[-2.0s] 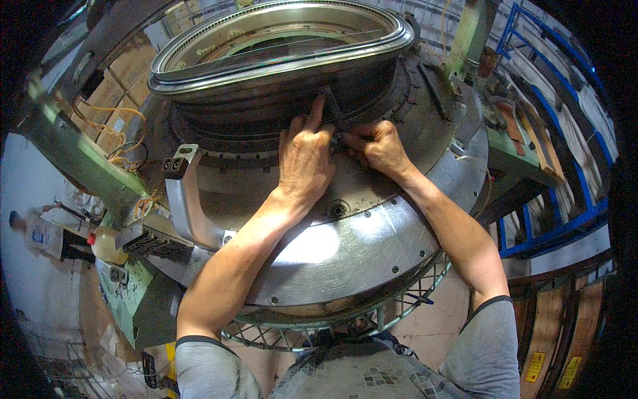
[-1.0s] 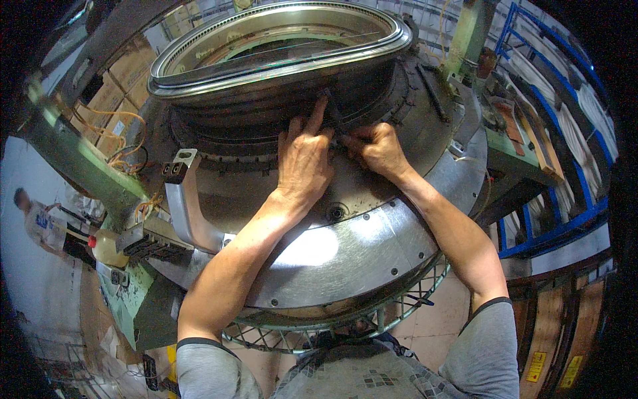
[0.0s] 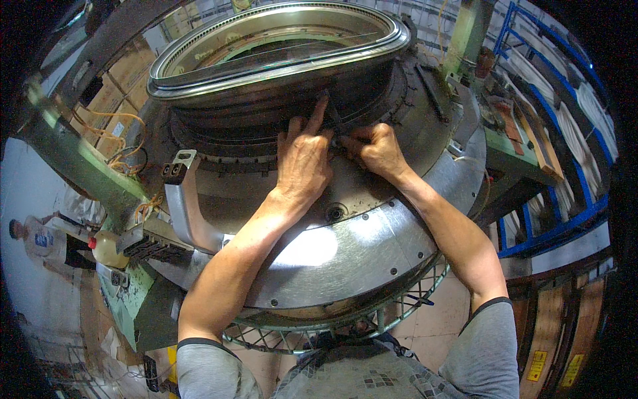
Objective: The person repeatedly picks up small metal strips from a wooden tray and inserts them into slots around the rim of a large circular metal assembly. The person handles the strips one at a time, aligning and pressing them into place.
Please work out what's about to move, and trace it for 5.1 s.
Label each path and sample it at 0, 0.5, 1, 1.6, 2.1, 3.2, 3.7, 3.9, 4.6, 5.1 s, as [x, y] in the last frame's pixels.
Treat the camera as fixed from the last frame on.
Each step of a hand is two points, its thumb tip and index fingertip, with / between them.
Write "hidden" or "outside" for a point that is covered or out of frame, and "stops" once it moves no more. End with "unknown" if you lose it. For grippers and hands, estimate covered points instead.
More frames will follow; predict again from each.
bunch of thin metal strips: [333, 110] [333, 110] [333, 111] [334, 112] [332, 129] hidden hidden hidden hidden hidden
small dark metal block: hidden hidden hidden hidden hidden hidden hidden hidden [389, 161] [527, 205]
left hand: [319, 156]/[329, 137] [322, 155]/[329, 137] [324, 152]/[330, 135] [319, 155]/[327, 136] [312, 153]/[314, 146] [288, 131]/[314, 81] [295, 139]/[295, 138] [304, 122]/[298, 120] [405, 178]/[396, 159] [527, 215]/[529, 200]
right hand: [345, 138]/[347, 146] [343, 138]/[347, 147] [343, 137]/[346, 145] [344, 137]/[347, 144] [348, 156]/[356, 159] [318, 102]/[316, 94] [330, 100]/[320, 97] [313, 109]/[299, 107] [474, 239]/[478, 221] [547, 224]/[545, 222]

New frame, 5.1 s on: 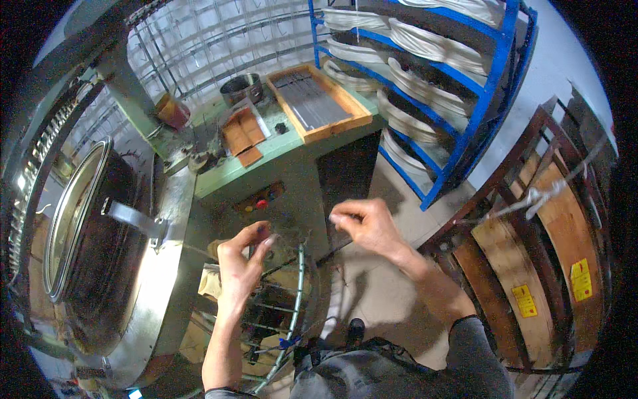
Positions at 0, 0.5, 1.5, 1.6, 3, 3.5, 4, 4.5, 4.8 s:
bunch of thin metal strips: hidden hidden hidden hidden [265, 324] [276, 353] [242, 384] [200, 385] [191, 383]
blue air blow gun: [287, 342] [287, 342] [287, 342] [287, 342] [287, 342] [289, 341] [290, 340] [261, 389] [247, 394]
small dark metal block: [263, 230] hidden hidden hidden hidden [268, 354] [236, 388] [196, 389] [190, 387]
left hand: [270, 241]/[264, 221] [294, 149]/[288, 133] [294, 169]/[285, 156] [295, 168]/[286, 156] [264, 320]/[261, 314] [289, 358]/[276, 349] [255, 387]/[242, 380] [208, 391]/[196, 383] [201, 389]/[190, 382]
right hand: [333, 217]/[332, 214] [331, 92]/[332, 91] [303, 83]/[306, 81] [303, 83]/[306, 81] [245, 310]/[232, 299] [256, 351]/[245, 339] [296, 346]/[294, 334] [260, 393]/[270, 392] outside

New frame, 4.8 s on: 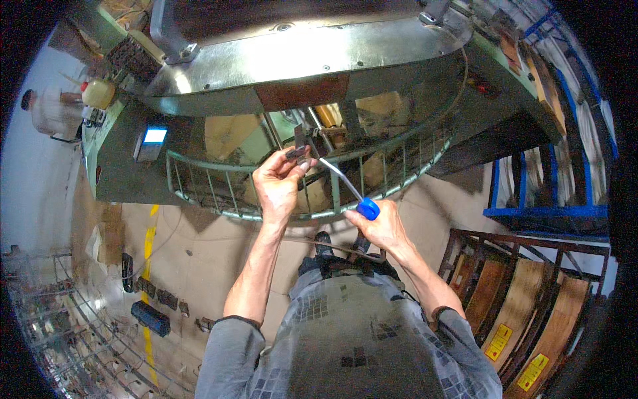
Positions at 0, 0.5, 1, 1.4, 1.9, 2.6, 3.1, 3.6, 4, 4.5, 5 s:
bunch of thin metal strips: [302, 150] [320, 173] [399, 206] [420, 214] [438, 208] [409, 180] [317, 164] [307, 164] [322, 147] [323, 148] [315, 158]
blue air blow gun: [367, 207] [398, 184] hidden hidden hidden hidden [374, 212] stops
small dark metal block: [293, 154] [304, 168] [389, 202] [405, 196] [427, 197] hidden hidden hidden hidden hidden hidden
left hand: [309, 165]/[302, 148] [330, 190]/[317, 164] [405, 224]/[398, 198] [419, 211]/[415, 196] [435, 211]/[429, 203] [414, 179]/[412, 171] [324, 157]/[323, 150] [306, 153]/[304, 149] [323, 142]/[319, 133] [322, 145]/[321, 139] [315, 156]/[314, 148]
right hand: [345, 220]/[360, 227] [384, 185]/[392, 182] [402, 187]/[398, 169] [428, 191]/[423, 177] [446, 186]/[441, 185] [418, 156]/[414, 152] [317, 121]/[313, 131] [294, 130]/[294, 133] [311, 122]/[306, 120] [315, 106]/[315, 112] [302, 121]/[303, 124]

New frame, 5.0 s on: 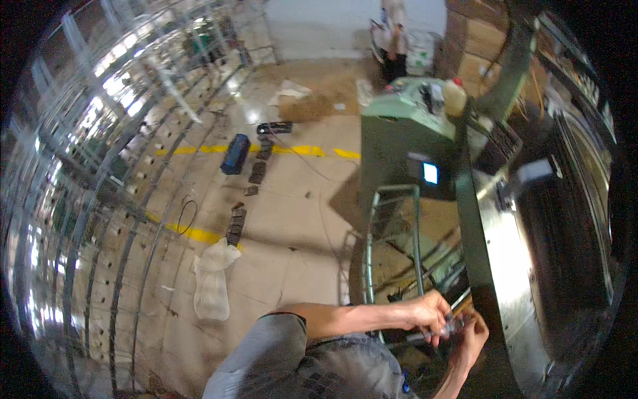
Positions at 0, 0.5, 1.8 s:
bunch of thin metal strips: [439, 330] [440, 318] [445, 365]
small dark metal block: hidden [444, 307] [452, 354]
left hand: [441, 331]/[446, 327] [441, 322]/[443, 316] [439, 370]/[446, 368]
right hand: [466, 314]/[462, 313] [454, 310]/[450, 308] [463, 360]/[461, 354]

